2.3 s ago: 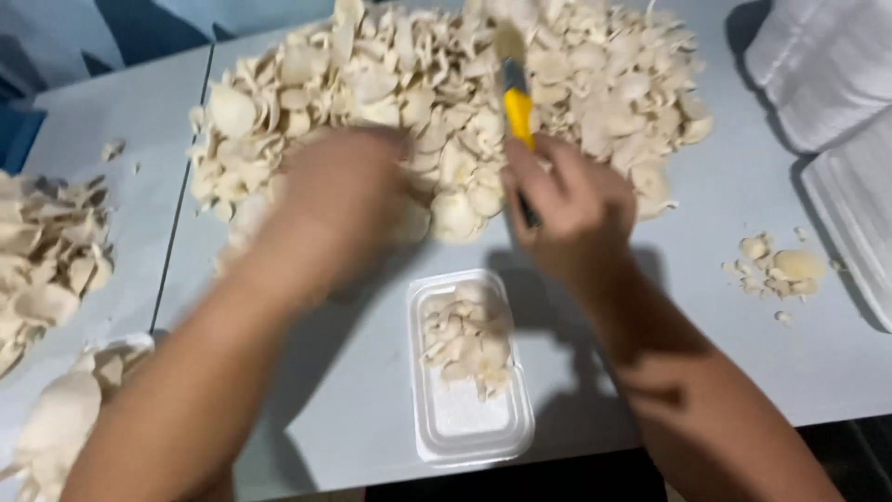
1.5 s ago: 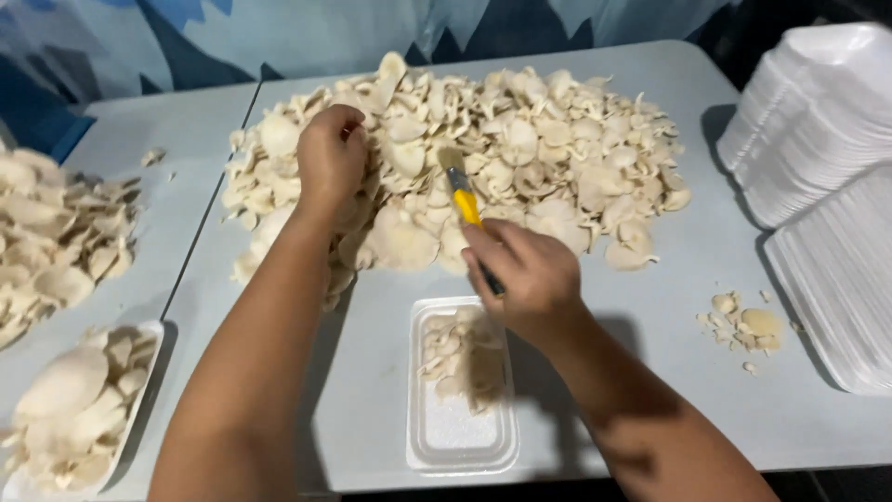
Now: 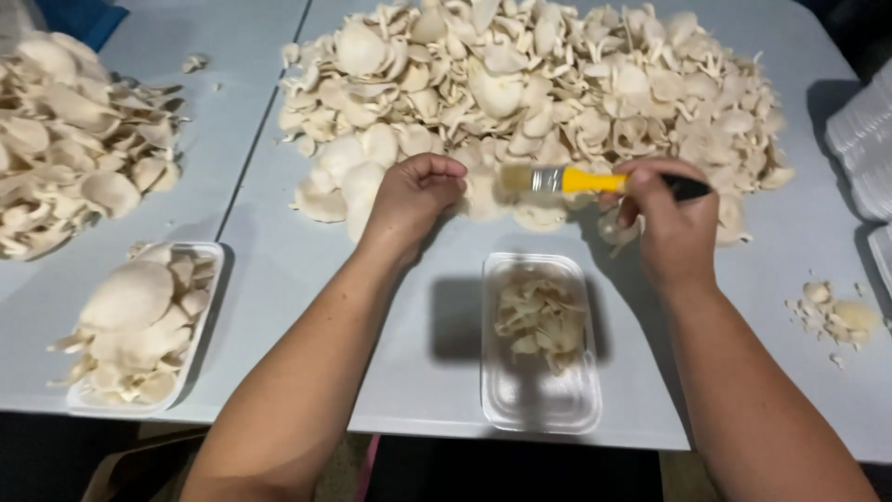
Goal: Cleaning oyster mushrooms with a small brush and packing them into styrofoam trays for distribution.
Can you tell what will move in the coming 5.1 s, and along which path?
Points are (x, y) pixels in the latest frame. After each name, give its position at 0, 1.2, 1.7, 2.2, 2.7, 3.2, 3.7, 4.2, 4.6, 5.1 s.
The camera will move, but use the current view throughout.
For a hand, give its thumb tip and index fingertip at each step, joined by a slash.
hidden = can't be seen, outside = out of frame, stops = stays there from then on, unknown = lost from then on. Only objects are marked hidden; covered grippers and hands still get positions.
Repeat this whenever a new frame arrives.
oval oyster mushroom with thin stem: hidden (422, 150) (461, 162) (448, 146) (469, 164) (524, 233) (529, 255) (535, 278) (540, 296) (540, 296)
fan-shaped oyster mushroom: hidden hidden hidden (466, 215) (462, 245) stops
tiny oyster mushroom: hidden hidden hidden hidden hidden hidden hidden (516, 324) (455, 307) (458, 303)
left hand: (462, 196)/(469, 174) (399, 145)/(403, 141) (440, 168)/(453, 143) (435, 159)/(438, 138) (460, 186)/(469, 170) (510, 244)/(532, 227) (543, 337)/(569, 337) (530, 323)/(568, 326) (456, 225)/(470, 220) (450, 309)/(467, 306)

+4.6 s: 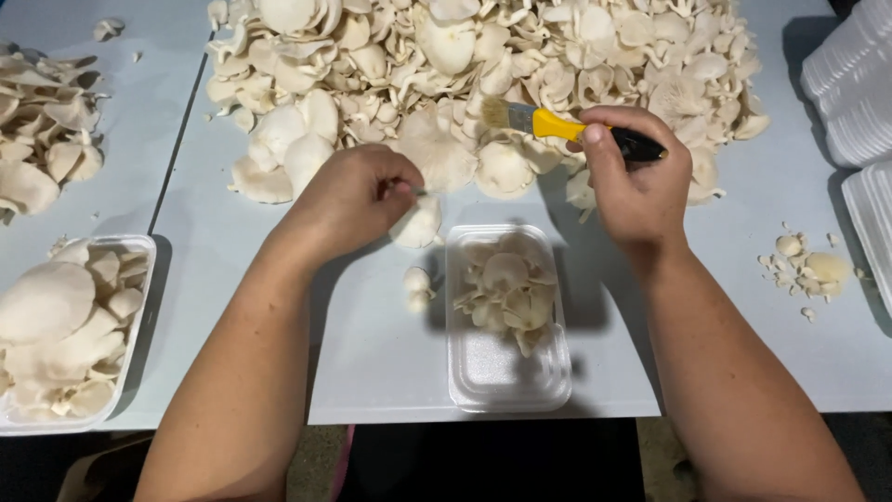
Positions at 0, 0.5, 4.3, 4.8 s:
yellow and black brush: (569, 128) (563, 138) (547, 192) (547, 192)
tiny oyster mushroom: (417, 287) (419, 283) (427, 256) (425, 253)
left hand: (412, 198)/(427, 191) (412, 289)/(431, 285) (410, 237)/(435, 241) (412, 244)/(436, 240)

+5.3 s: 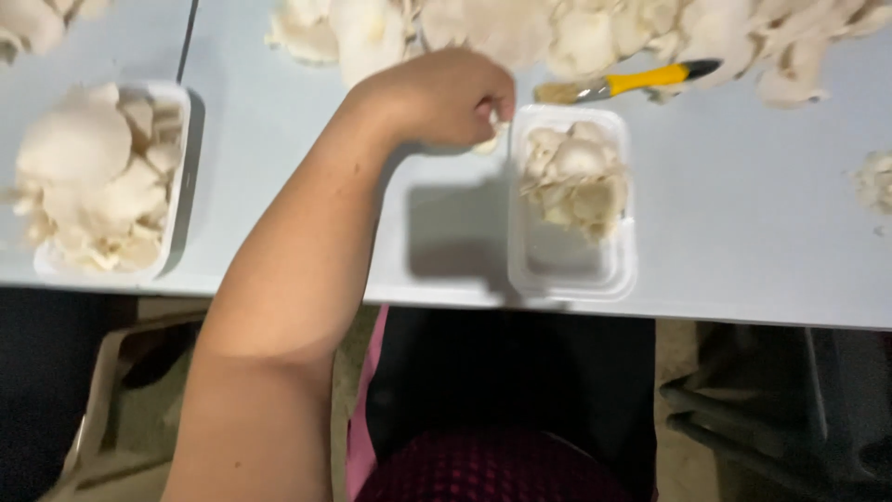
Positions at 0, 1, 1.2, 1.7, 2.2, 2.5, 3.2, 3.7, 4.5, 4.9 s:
yellow and black brush: (630, 82) (613, 95) (621, 82) (653, 48) outside (692, 20) (717, 23) (675, 49) (675, 43) (728, 15)
tiny oyster mushroom: (488, 138) (522, 52) (515, 48) (504, 35) (486, 15) (494, 2) (512, 39) (531, 38) (513, 50) (525, 69)
left hand: (477, 116)/(502, 123) (509, 67)/(523, 34) (501, 68)/(513, 30) (509, 57)/(517, 15) (483, 9)/outside (490, 15)/outside (506, 21)/(505, 28) (540, 51)/(526, 32) (512, 53)/(526, 35) (527, 71)/(542, 49)

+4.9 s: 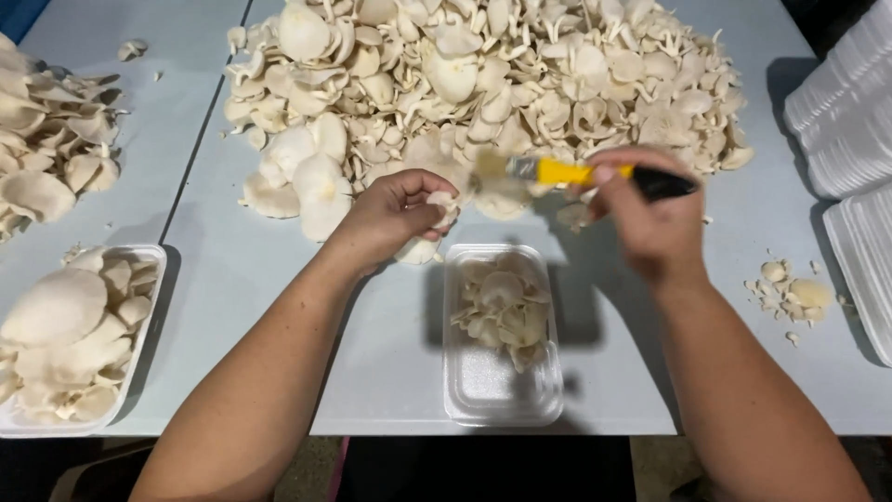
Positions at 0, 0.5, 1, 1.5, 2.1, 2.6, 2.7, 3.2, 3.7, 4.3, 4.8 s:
yellow and black brush: (578, 174) (583, 174) (585, 171) (569, 182) (562, 180) (557, 184) (542, 195) (535, 197) (542, 202) (536, 196) (550, 196)
small oyster mushroom: hidden hidden hidden hidden (397, 145) (435, 175) (435, 181) (445, 201) (433, 203) (435, 186) (442, 189)
left hand: (443, 212)/(455, 193) (504, 353)/(522, 356) (381, 188)/(394, 183) (363, 152)/(368, 144) (398, 156)/(405, 139) (424, 176)/(435, 165) (428, 182)/(440, 168) (429, 196)/(445, 186) (424, 186)/(431, 170) (423, 188)/(444, 176) (423, 190)/(440, 177)
right hand: (599, 172)/(587, 169) (595, 172)/(588, 162) (597, 170)/(590, 162) (581, 180)/(574, 173) (589, 186)/(579, 169) (579, 194)/(570, 179) (566, 201)/(558, 187) (568, 197)/(555, 185) (562, 196)/(548, 190) (565, 193)/(551, 183) (572, 193)/(560, 184)

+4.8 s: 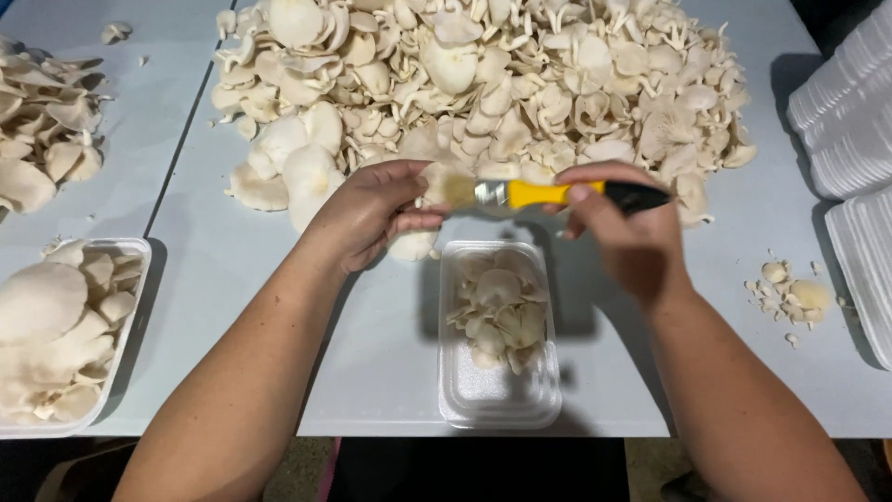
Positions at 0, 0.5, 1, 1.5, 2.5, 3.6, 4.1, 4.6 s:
yellow and black brush: (551, 194) (595, 166) (683, 124) (677, 122) (666, 129) (562, 190) (593, 165) (625, 153)
small oyster mushroom: (439, 184) (466, 261) hidden hidden hidden hidden hidden hidden
small oyster mushroom: hidden hidden hidden hidden hidden (450, 179) (467, 192) (499, 255)
left hand: (419, 185)/(437, 172) (478, 273)/(498, 254) (422, 185)/(429, 171) (509, 165)/(512, 150) (443, 209)/(453, 200) (448, 180)/(452, 167) (465, 199)/(476, 191) (481, 262)/(490, 264)
right hand: (574, 191)/(561, 181) (614, 164)/(604, 159) (691, 136)/(691, 117) (669, 143)/(673, 125) (663, 143)/(664, 127) (588, 184)/(573, 176) (618, 158)/(605, 158) (636, 149)/(630, 141)

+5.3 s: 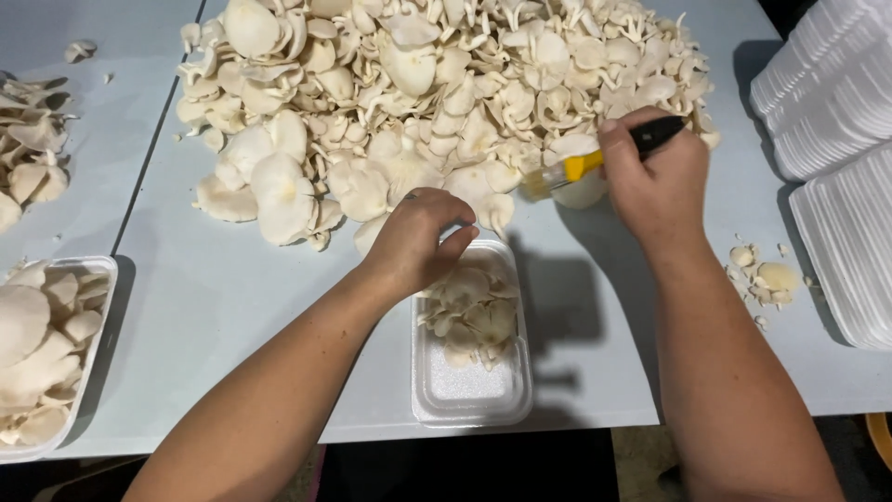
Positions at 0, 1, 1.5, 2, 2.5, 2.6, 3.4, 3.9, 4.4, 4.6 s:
yellow and black brush: (592, 160) (540, 172) (576, 145) (558, 163) (563, 153) (552, 162) (566, 161) (563, 162) (542, 180) (563, 165)
round oyster mushroom with short stem: (492, 212) (460, 208) (449, 184) (433, 171) (427, 175) (425, 176) (423, 174) (418, 169) (437, 181) (441, 188)
left hand: (471, 232)/(475, 226) (444, 220)/(452, 197) (427, 196)/(434, 178) (425, 192)/(427, 162) (423, 203)/(431, 169) (426, 206)/(434, 171) (423, 182)/(432, 165) (413, 179)/(423, 160) (427, 198)/(443, 164) (436, 216)/(453, 172)
right hand: (613, 123)/(602, 143) (560, 140)/(553, 152) (604, 116)/(593, 130) (585, 136)/(575, 147) (584, 143)/(570, 144) (582, 146)/(564, 151) (594, 144)/(580, 153) (588, 140)/(573, 151) (576, 158)/(562, 166) (595, 144)/(582, 152)

